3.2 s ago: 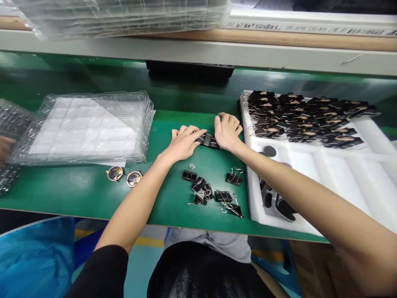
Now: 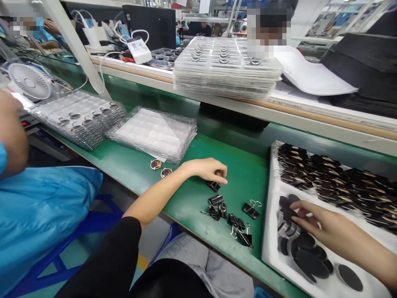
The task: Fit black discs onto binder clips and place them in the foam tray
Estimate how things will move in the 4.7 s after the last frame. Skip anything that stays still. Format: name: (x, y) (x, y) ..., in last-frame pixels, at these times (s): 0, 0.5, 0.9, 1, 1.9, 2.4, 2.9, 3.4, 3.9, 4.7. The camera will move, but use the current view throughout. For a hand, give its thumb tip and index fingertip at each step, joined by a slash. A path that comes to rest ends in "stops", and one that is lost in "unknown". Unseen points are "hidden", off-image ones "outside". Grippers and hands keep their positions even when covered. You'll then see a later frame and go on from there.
gold-rimmed watch case: (166, 173) (165, 174) (187, 172) (190, 171) (235, 167) (235, 168) (231, 166) (230, 166) (228, 169) (233, 175)
black disc: hidden hidden hidden hidden (250, 163) (236, 167) (232, 165) (231, 164) (229, 168) (234, 174)
black binder clip: (251, 210) (251, 210) (251, 210) (251, 210) (251, 210) (251, 210) (251, 210) (242, 179) stops
left hand: (225, 183)/(220, 180) (168, 178)/(166, 169) (199, 172)/(200, 165) (206, 169)/(207, 163) (234, 173)/(234, 164) (230, 167)/(240, 155) (228, 169)/(236, 162) (225, 168)/(236, 161) (230, 173)/(230, 167) (237, 180)/(232, 172)

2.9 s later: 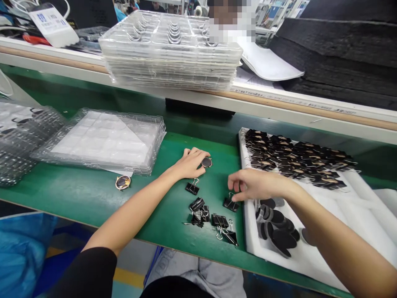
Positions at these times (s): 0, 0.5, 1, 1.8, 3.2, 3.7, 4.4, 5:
gold-rimmed watch case: (207, 163) (205, 163) (204, 167) (210, 172) (212, 172) (212, 172) (207, 164) (205, 159)
black disc: (207, 162) (205, 162) (204, 166) (210, 171) (211, 170) (212, 171) (206, 163) (205, 158)
black binder clip: (231, 204) (219, 173) (219, 171) (219, 172) (217, 170) (212, 164) (198, 161) (197, 157)
black binder clip: (192, 189) (192, 189) (192, 189) (192, 189) (192, 189) (192, 189) (195, 179) (214, 172)
left hand: (204, 167)/(210, 158) (201, 167)/(210, 157) (206, 172)/(205, 165) (214, 177)/(208, 169) (214, 178)/(213, 169) (203, 172)/(217, 166) (199, 165)/(201, 154) (199, 161)/(200, 153)
right hand: (230, 195)/(231, 191) (219, 160)/(220, 160) (220, 148)/(219, 147) (225, 150)/(226, 148) (225, 147)/(224, 148) (221, 171)/(217, 171) (200, 179)/(202, 182) (215, 164)/(221, 164)

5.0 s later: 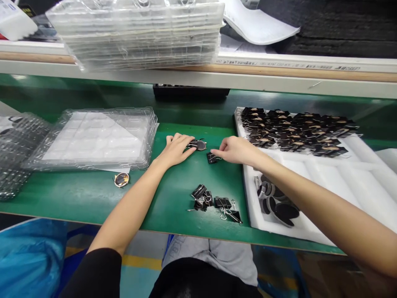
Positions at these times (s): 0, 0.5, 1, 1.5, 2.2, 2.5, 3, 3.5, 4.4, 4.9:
gold-rimmed watch case: (201, 146) (198, 148) (205, 156) (206, 157) (206, 157) (203, 154) (244, 159) (391, 128) hidden hidden
black disc: (201, 145) (198, 148) (205, 155) (206, 156) (206, 157) (203, 152) (245, 157) (392, 127) hidden hidden
black binder clip: (194, 145) (191, 148) (198, 155) (199, 156) (199, 156) (196, 155) (232, 161) (375, 129) hidden hidden
black binder clip: (212, 157) (213, 159) (214, 158) (214, 158) (214, 157) (211, 151) (248, 159) outside hidden hidden
left hand: (195, 149)/(195, 140) (196, 153)/(195, 146) (203, 161)/(200, 154) (204, 164)/(202, 154) (205, 161)/(202, 154) (200, 143)/(199, 151) (205, 138)/(210, 150) (213, 141)/(206, 148) (213, 147)/(211, 153) (131, 185)/(125, 179)
right hand: (211, 149)/(218, 148) (213, 129)/(214, 130) (218, 129)/(218, 133) (219, 129)/(219, 134) (220, 126)/(217, 131) (208, 156)/(206, 145) (242, 164)/(236, 156) (384, 133)/(380, 128) (360, 160)/(346, 155) unknown

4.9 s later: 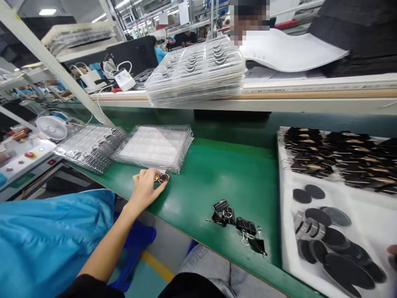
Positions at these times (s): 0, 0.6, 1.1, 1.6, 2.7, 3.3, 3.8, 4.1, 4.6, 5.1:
gold-rimmed watch case: (163, 178) (195, 186) (235, 170) (234, 171) (234, 173) (234, 171) (234, 172) (233, 171) (232, 169) (231, 165)
black disc: hidden (297, 214) (236, 169) (234, 170) (234, 172) (239, 169) (236, 172) (234, 170) (232, 168) (230, 164)
black binder clip: hidden hidden (221, 203) (221, 203) (221, 203) (221, 203) (221, 203) (221, 203) (248, 184) (251, 180)
black binder clip: hidden hidden hidden hidden hidden hidden hidden (228, 212) (229, 190) (225, 189)
left hand: (166, 181)/(162, 176) (197, 190)/(201, 180) (239, 179)/(244, 160) (239, 179)/(244, 161) (238, 179)/(245, 161) (239, 180)/(246, 160) (239, 180)/(245, 160) (237, 178)/(246, 162) (235, 172)/(239, 156) (231, 171)/(234, 153)

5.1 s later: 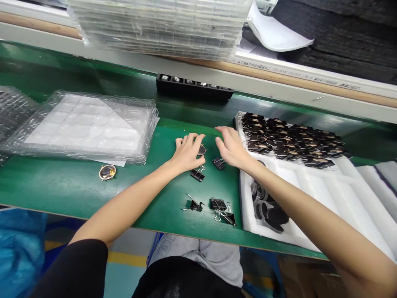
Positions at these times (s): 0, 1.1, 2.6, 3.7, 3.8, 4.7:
gold-rimmed watch case: (201, 150) (208, 159) (203, 152) (200, 156) (200, 154) (204, 159)
black disc: (201, 149) (208, 158) (203, 152) (200, 155) (200, 153) (204, 158)
black binder clip: (219, 163) (216, 159) (208, 150) (193, 147) (193, 148) (194, 157)
black binder clip: (197, 175) (197, 175) (204, 174) (223, 164) (221, 165) (211, 160)
left hand: (202, 156)/(205, 137) (210, 164)/(211, 145) (205, 159)/(203, 140) (202, 163)/(203, 147) (202, 163)/(200, 143) (200, 163)/(197, 155)
right hand: (219, 139)/(215, 131) (221, 133)/(222, 131) (207, 171)/(205, 171) (227, 139)/(223, 134) (221, 139)/(218, 135) (219, 141)/(220, 132)

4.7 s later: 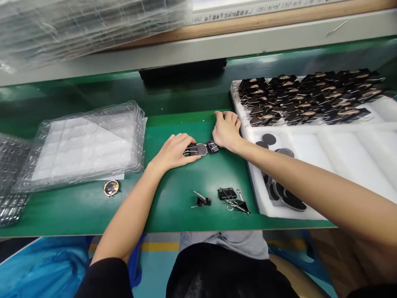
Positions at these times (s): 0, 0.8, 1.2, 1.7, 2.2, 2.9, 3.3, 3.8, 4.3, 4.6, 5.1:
gold-rimmed watch case: (202, 150) (205, 148) (200, 146) (257, 136) outside (392, 90) hidden hidden hidden hidden hidden
gold-rimmed watch case: (111, 188) (111, 188) (111, 188) (111, 188) (111, 188) (111, 188) (111, 188) (115, 190) (135, 188) (162, 160) (203, 144)
black disc: (202, 149) (205, 147) (200, 145) (258, 134) outside (394, 88) hidden hidden hidden hidden hidden
black disc: hidden hidden hidden hidden hidden hidden hidden hidden (278, 164) (283, 153) (218, 139)
black binder clip: (192, 150) (197, 150) (191, 149) (249, 138) (396, 93) (375, 96) hidden hidden hidden hidden hidden
black binder clip: (212, 147) (211, 146) (210, 144) (262, 133) outside outside hidden hidden hidden hidden hidden
left hand: (199, 155)/(194, 147) (204, 155)/(198, 147) (202, 152)/(196, 145) (202, 142)/(201, 139) (201, 139)/(198, 140) (199, 143)/(197, 142) (200, 140)/(200, 137) (121, 187)/(98, 184) (137, 192)/(133, 189) (163, 164)/(162, 164) (206, 154)/(202, 141)
right hand: (215, 124)/(214, 114) (215, 124)/(213, 116) (208, 114)/(202, 114) (270, 140)/(259, 136) outside (385, 98)/(390, 81) (383, 108)/(378, 94) unknown

